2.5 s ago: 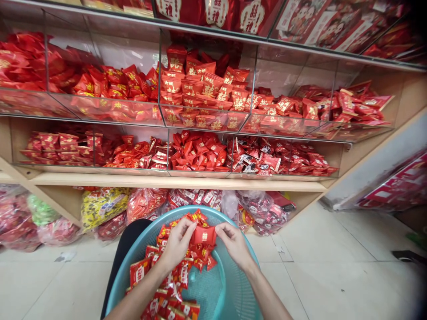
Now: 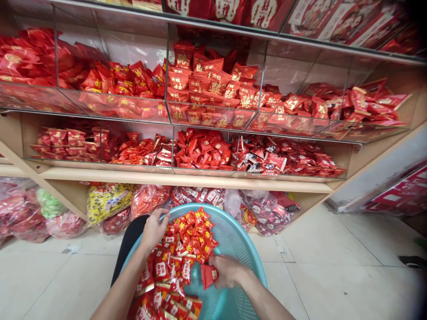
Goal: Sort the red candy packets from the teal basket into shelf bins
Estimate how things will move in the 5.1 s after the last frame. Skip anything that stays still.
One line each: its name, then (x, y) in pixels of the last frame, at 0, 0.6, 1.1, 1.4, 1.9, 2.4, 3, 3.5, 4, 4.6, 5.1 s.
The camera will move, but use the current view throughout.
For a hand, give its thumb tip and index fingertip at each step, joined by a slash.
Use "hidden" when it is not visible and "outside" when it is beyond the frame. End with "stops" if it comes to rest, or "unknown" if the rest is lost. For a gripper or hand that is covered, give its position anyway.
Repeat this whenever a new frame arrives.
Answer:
teal plastic basket: (193, 283) (194, 282) (194, 276) (193, 267) (194, 256) (193, 259) (194, 282) stops
red candy packet with gold emblem: (209, 276) (199, 281) (197, 278) (203, 279) stops
red candy packet with gold emblem: hidden hidden hidden hidden hidden (202, 151) (217, 237) (225, 256) stops
left hand: (168, 214)/(170, 214) (168, 214)/(170, 214) (168, 216)/(170, 217) (167, 216)/(169, 218) (165, 217)/(168, 220) (164, 218)/(168, 221) (166, 220)/(168, 222) (166, 219)/(168, 222) (166, 219)/(168, 221) (165, 219)/(168, 222) (165, 223)/(166, 219)
right hand: (219, 289)/(213, 280) (206, 294)/(204, 275) (210, 295)/(201, 260) (209, 236)/(211, 228) (189, 142)/(195, 150) (204, 150)/(208, 155) (221, 232)/(219, 235) (220, 247)/(220, 248) (215, 240)/(214, 235) (233, 232)/(230, 224) (250, 254)/(246, 239)

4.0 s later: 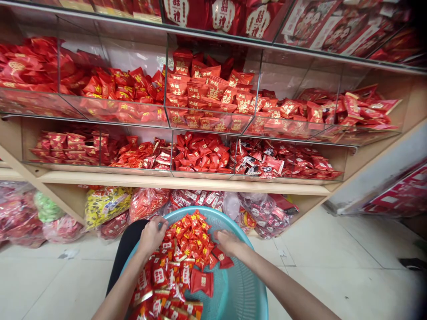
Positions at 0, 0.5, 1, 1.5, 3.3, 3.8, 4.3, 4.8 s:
teal plastic basket: (193, 284) (194, 281) (194, 289) (187, 291) hidden (190, 203) (189, 216) (187, 224)
left hand: (165, 223)/(167, 224) (164, 222)/(167, 225) (164, 226)/(165, 222) (131, 238)/(146, 231) unknown
right hand: (214, 243)/(213, 238) (232, 236)/(229, 227) (249, 257)/(245, 242) (250, 253)/(245, 237) unknown

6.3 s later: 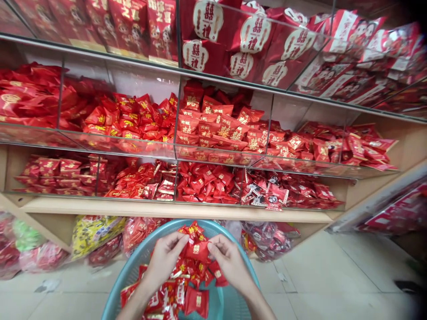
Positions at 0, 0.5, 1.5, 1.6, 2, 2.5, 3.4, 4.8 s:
teal plastic basket: (183, 292) (183, 292) (183, 292) (183, 292) (188, 287) (187, 285) (188, 285) (179, 309)
red candy packet with gold emblem: (197, 250) (200, 250) (216, 256) (218, 256) stops
red candy packet with gold emblem: hidden hidden hidden hidden hidden (229, 196) (238, 197) (201, 240)
left hand: (190, 238)/(189, 249) (190, 238)/(190, 250) (180, 237)/(182, 238) (179, 237)/(180, 239) (150, 238)/(150, 236) (150, 243)/(151, 237) (149, 242)/(150, 238) (188, 235)/(188, 240)
right hand: (208, 243)/(209, 250) (211, 243)/(211, 250) (227, 251)/(223, 256) (227, 251)/(223, 256) (234, 219)/(230, 219) (232, 193)/(232, 197) (240, 186)/(239, 189) (210, 223)/(209, 235)

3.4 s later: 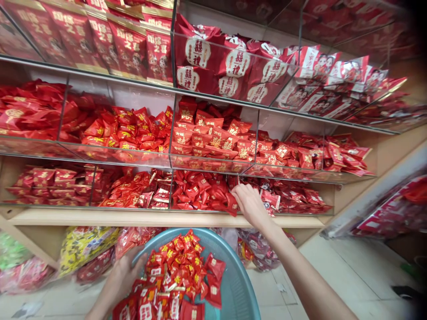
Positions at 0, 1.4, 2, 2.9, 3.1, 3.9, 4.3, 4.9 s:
teal plastic basket: (183, 296) (173, 312) stops
red candy packet with gold emblem: (232, 204) (195, 247) (194, 247) (181, 265) (185, 267) (190, 267) (191, 262) (208, 283)
left hand: (144, 253)/(145, 248) (183, 242)/(183, 247) (180, 240)/(179, 247) (181, 243)/(182, 251) (184, 248)/(188, 254) (183, 256)/(187, 256) (183, 252)/(186, 254) (162, 251)/(166, 246)
right hand: (234, 193)/(232, 196) (204, 230)/(203, 242) (206, 229)/(208, 244) (208, 270)/(192, 258) (208, 272)/(196, 264) (203, 252)/(200, 260) (205, 249)/(202, 254) (210, 269)/(206, 279)

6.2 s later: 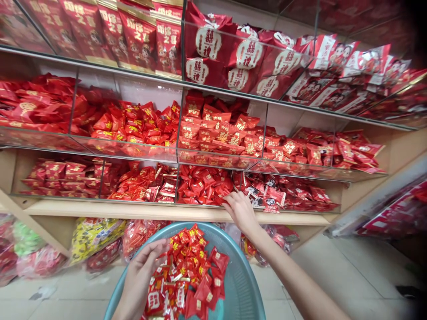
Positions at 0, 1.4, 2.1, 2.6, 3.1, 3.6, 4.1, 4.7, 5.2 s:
red candy packet with gold emblem: (223, 196) (201, 243) (223, 267) (218, 268) (218, 268) (218, 268) (218, 268) hidden hidden
red candy packet with gold emblem: hidden hidden hidden hidden (220, 190) (223, 193) (200, 224) (196, 237) (197, 246)
left hand: (161, 245)/(165, 242) (194, 246)/(193, 253) (181, 254)/(185, 251) (175, 251)/(179, 250) (171, 253)/(176, 256) (175, 256)/(178, 259) (204, 249)/(206, 249) (195, 255)/(199, 267) (195, 265)/(193, 284)
right hand: (224, 203)/(223, 200) (209, 231)/(210, 238) (226, 259)/(228, 268) (222, 250)/(221, 250) (225, 190)/(221, 189) (227, 189)/(226, 191) (214, 215)/(214, 219) (211, 230)/(212, 234) (213, 240)/(211, 241)

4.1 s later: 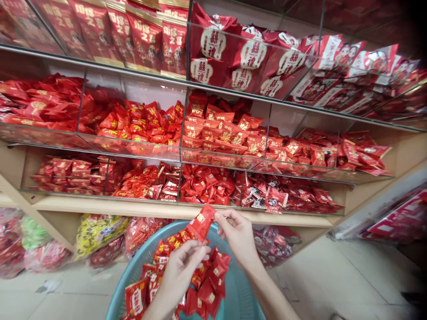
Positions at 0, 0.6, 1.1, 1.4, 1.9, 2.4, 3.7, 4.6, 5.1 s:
red candy packet with gold emblem: (202, 222) (198, 234) (198, 243) (199, 248) (193, 247) (189, 259) (200, 258) (202, 289) (203, 291)
left hand: (205, 247)/(208, 247) (197, 252)/(200, 264) (196, 262)/(194, 280) (196, 266)/(197, 283) (184, 251)/(189, 240) (188, 256)/(189, 253) (193, 256)/(193, 259) (160, 241)/(158, 233) (139, 251)/(138, 244)
right hand: (216, 213)/(215, 218) (213, 228)/(213, 232) (215, 238)/(213, 239) (214, 241)/(215, 252) (199, 263)/(190, 253) (210, 246)/(207, 242) (205, 262)/(202, 258) (202, 290)/(200, 281) (218, 203)/(213, 199)

